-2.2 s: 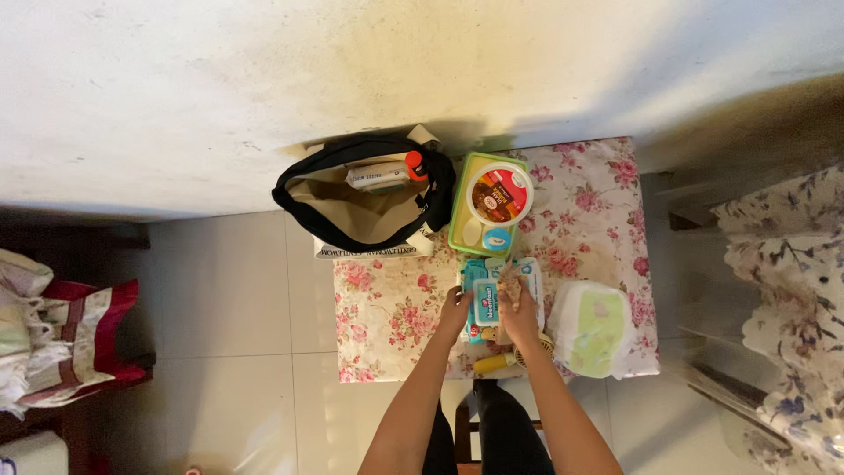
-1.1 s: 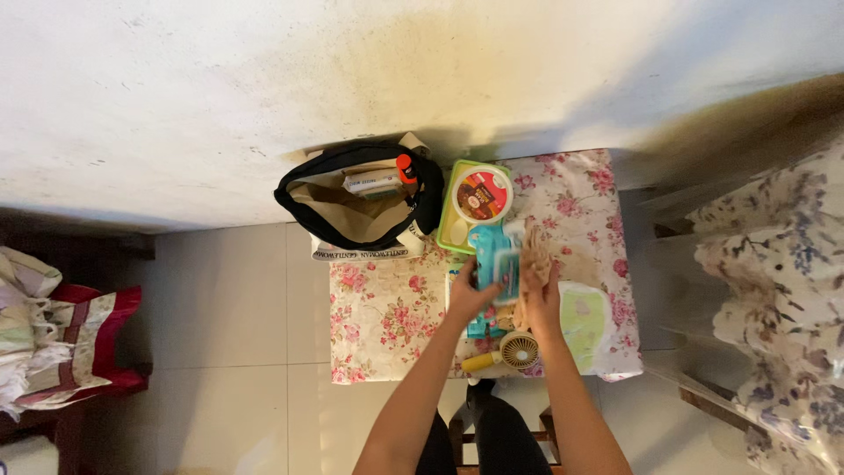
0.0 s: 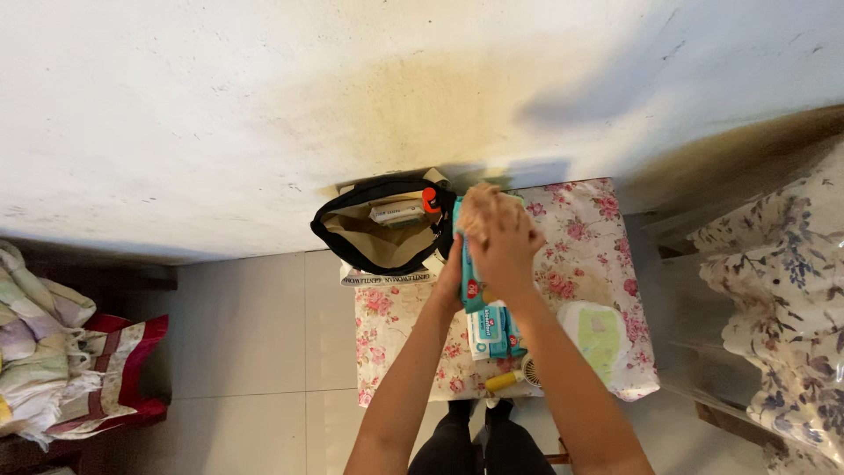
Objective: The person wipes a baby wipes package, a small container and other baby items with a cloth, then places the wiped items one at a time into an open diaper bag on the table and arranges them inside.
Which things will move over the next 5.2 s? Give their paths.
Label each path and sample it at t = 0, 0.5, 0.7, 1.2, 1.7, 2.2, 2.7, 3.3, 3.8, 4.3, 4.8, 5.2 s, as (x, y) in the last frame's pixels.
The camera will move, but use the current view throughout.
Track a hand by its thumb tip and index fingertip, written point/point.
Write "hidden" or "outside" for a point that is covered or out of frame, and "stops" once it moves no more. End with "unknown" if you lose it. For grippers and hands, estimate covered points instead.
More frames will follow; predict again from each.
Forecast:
teal and white baby wipes pack: (471, 255) (455, 230) (458, 253) (438, 229) (464, 264) (468, 263) (466, 262) (441, 227) (430, 226) (444, 237) (459, 233) (455, 227)
beige cloth: (485, 214) (471, 254) (473, 221) (451, 257) (475, 217) (485, 210) (479, 216) (467, 233) (462, 245) (490, 239) (496, 262) (491, 255)
left hand: (457, 234)/(489, 239) (428, 223)/(469, 222) (446, 233)/(478, 233) (414, 225)/(448, 220) (466, 266)/(463, 245) (466, 268)/(461, 245) (465, 264)/(459, 243) (427, 236)/(444, 228) (409, 229)/(458, 221) (418, 230)/(444, 217) (436, 224)/(443, 221) (444, 217)/(442, 211)
right hand: (472, 235)/(489, 196) (446, 290)/(452, 254) (461, 249)/(474, 211) (425, 291)/(432, 254) (466, 231)/(479, 209) (479, 224)/(490, 209) (473, 229)/(484, 204) (448, 254)/(464, 221) (437, 285)/(447, 253) (486, 252)/(505, 230) (481, 249)/(480, 233) (461, 259)/(488, 230)

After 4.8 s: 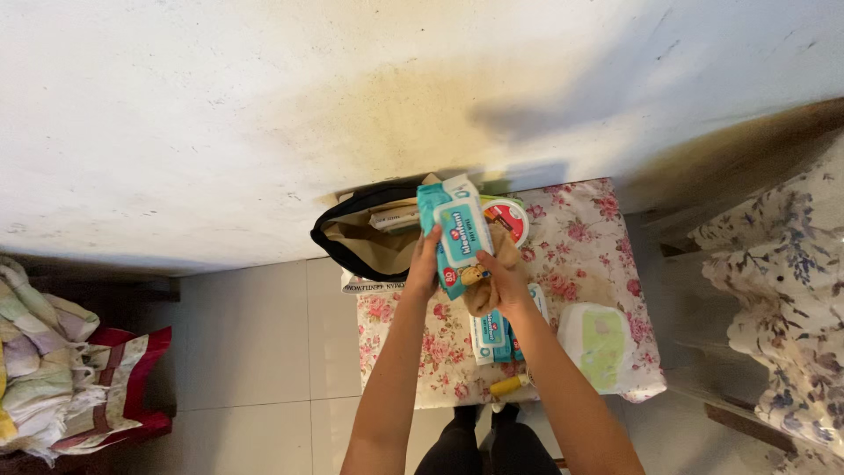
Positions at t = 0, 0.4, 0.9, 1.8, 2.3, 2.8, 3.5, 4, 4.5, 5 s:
teal and white baby wipes pack: (458, 236) (454, 230) (459, 255) (460, 255) (470, 260) (439, 220) (459, 260) (452, 257) (419, 237) (418, 238)
beige cloth: (496, 264) (491, 257) (479, 211) (482, 207) (486, 213) (449, 239) (463, 212) (467, 212) (457, 231) (468, 240)
left hand: (435, 228)/(442, 224) (442, 221)/(441, 215) (443, 231)/(459, 233) (441, 235)/(473, 239) (467, 237)/(458, 223) (410, 217)/(440, 209) (442, 238)/(465, 240) (438, 232)/(460, 229) (403, 225)/(434, 214) (394, 236)/(422, 216)
right hand: (480, 251)/(479, 235) (460, 262)/(487, 232) (463, 234)/(467, 199) (474, 218)/(485, 199) (483, 222)/(493, 201) (431, 279)/(428, 237) (445, 227)/(454, 199) (443, 237)/(451, 201) (441, 260)/(449, 226) (446, 257)/(466, 226)

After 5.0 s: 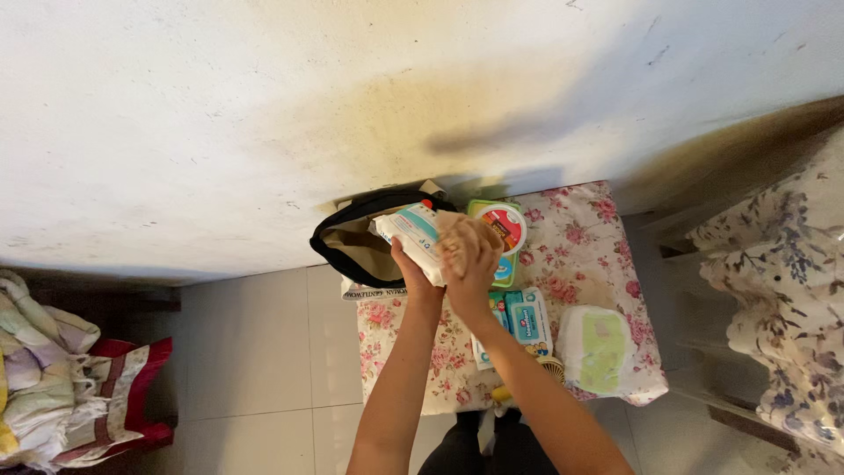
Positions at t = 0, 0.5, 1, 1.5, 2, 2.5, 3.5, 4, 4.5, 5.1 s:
teal and white baby wipes pack: (417, 240) (425, 234) (437, 236) (451, 255) (435, 242) (472, 278) (455, 234) (441, 222) (423, 224) (456, 228)
beige cloth: (467, 241) (484, 254) (487, 253) (477, 230) (467, 268) (511, 235) (466, 249) (463, 238) (475, 253) (476, 243)
left hand: (393, 239)/(421, 219) (394, 236)/(422, 219) (420, 231)/(437, 223) (445, 252)/(458, 249) (429, 241)/(439, 235) (472, 289)/(468, 245) (446, 239)/(445, 219) (424, 234)/(427, 224) (393, 233)/(409, 217) (444, 230)/(470, 239)
right hand: (445, 259)/(464, 228) (476, 247)/(479, 231) (482, 256)/(476, 252) (476, 247)/(476, 226) (466, 277)/(469, 248) (498, 238)/(499, 229) (449, 272)/(454, 233) (449, 254)/(460, 221) (471, 251)/(482, 249) (471, 251)/(479, 225)

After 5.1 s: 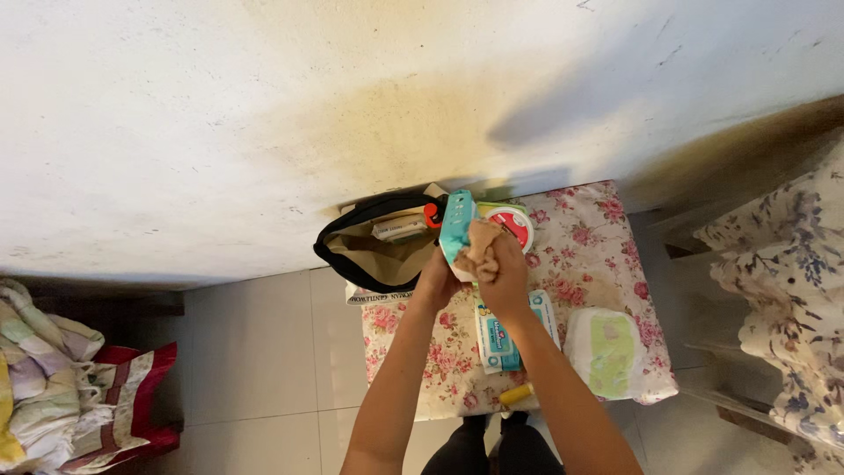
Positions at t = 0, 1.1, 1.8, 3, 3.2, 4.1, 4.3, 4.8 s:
teal and white baby wipes pack: (459, 234) (456, 276) (463, 266) (478, 259) (478, 260) (472, 264) stops
beige cloth: (480, 249) (470, 232) (490, 228) (516, 246) (521, 247) (507, 262) (493, 265) (512, 255)
left hand: (447, 236)/(474, 244) (438, 251)/(465, 250) (429, 242)/(456, 238) (461, 251)/(481, 240) (463, 254)/(471, 235) (460, 262)/(455, 240) (451, 253)/(468, 245) (434, 244)/(471, 233)
right hand: (475, 257)/(483, 232) (454, 251)/(464, 215) (483, 228)/(485, 213) (501, 265)/(527, 240) (502, 260)/(529, 235) (479, 277)/(511, 244) (475, 271)/(500, 242) (502, 279)/(514, 244)

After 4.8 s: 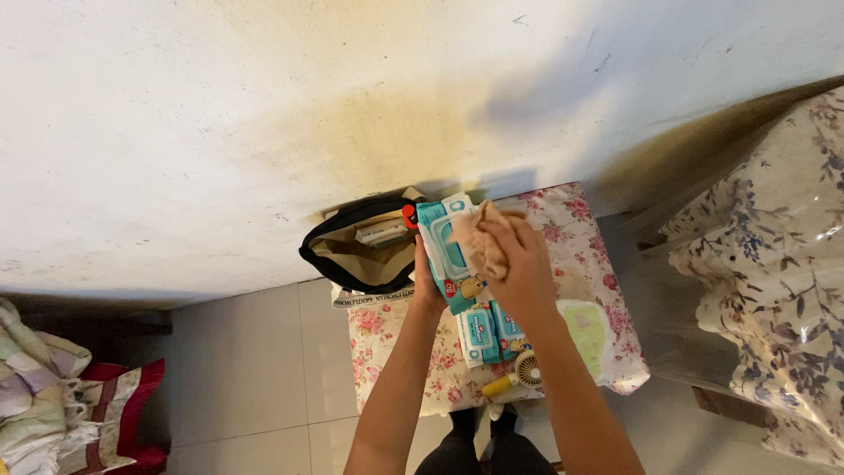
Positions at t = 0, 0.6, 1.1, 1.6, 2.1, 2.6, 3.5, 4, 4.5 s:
teal and white baby wipes pack: (451, 251) (453, 255) (469, 268) (477, 254) (480, 250) (471, 242) (471, 234) (463, 242) (452, 232)
beige cloth: (485, 237) (478, 248) (501, 232) (531, 236) (526, 239) (485, 238) (459, 265) (483, 229) (451, 266)
left hand: (417, 237)/(451, 226) (437, 230)/(466, 232) (446, 241)/(475, 250) (445, 256)/(452, 240) (454, 248)/(458, 258) (444, 243)/(457, 242) (432, 244)/(447, 241) (429, 245)/(437, 242) (415, 247)/(428, 240)
right hand: (477, 260)/(486, 227) (453, 272)/(448, 257) (482, 238)/(498, 211) (513, 237)/(539, 224) (504, 243)/(539, 220) (476, 262)/(477, 228) (452, 285)/(455, 248) (471, 248)/(481, 212) (450, 285)/(446, 256)

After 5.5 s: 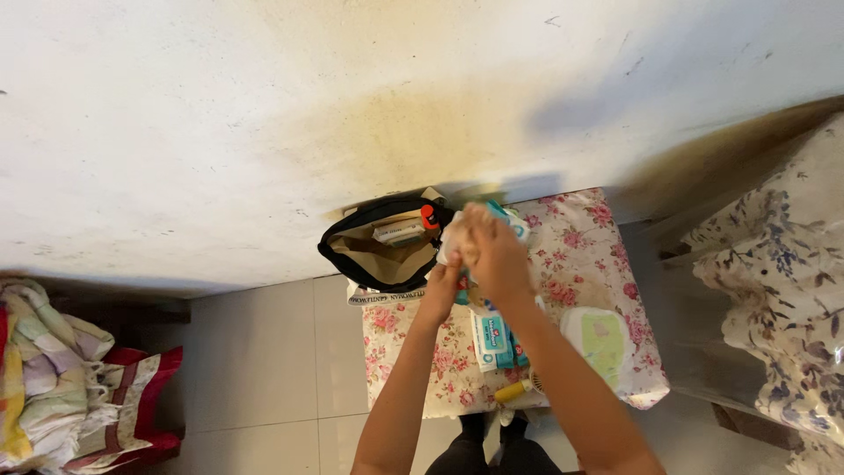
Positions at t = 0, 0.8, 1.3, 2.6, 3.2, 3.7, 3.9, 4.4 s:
teal and white baby wipes pack: (480, 252) (481, 261) (477, 251) (461, 250) (476, 255) (472, 257) (478, 268) (465, 252)
beige cloth: (470, 232) (485, 222) (507, 220) (468, 235) (509, 220) (513, 224) (492, 219) (511, 224)
left hand: (456, 255)/(467, 261) (471, 269)/(475, 261) (444, 253)/(458, 250) (431, 250)/(446, 249) (442, 258)/(451, 254) (432, 258)/(445, 255) (448, 262)/(458, 257) (426, 256)/(438, 249)
right hand: (468, 242)/(467, 206) (469, 238)/(480, 213) (493, 241)/(510, 201) (465, 254)/(465, 225) (497, 224)/(499, 209) (503, 223)/(503, 221) (487, 230)/(492, 212) (505, 227)/(511, 211)

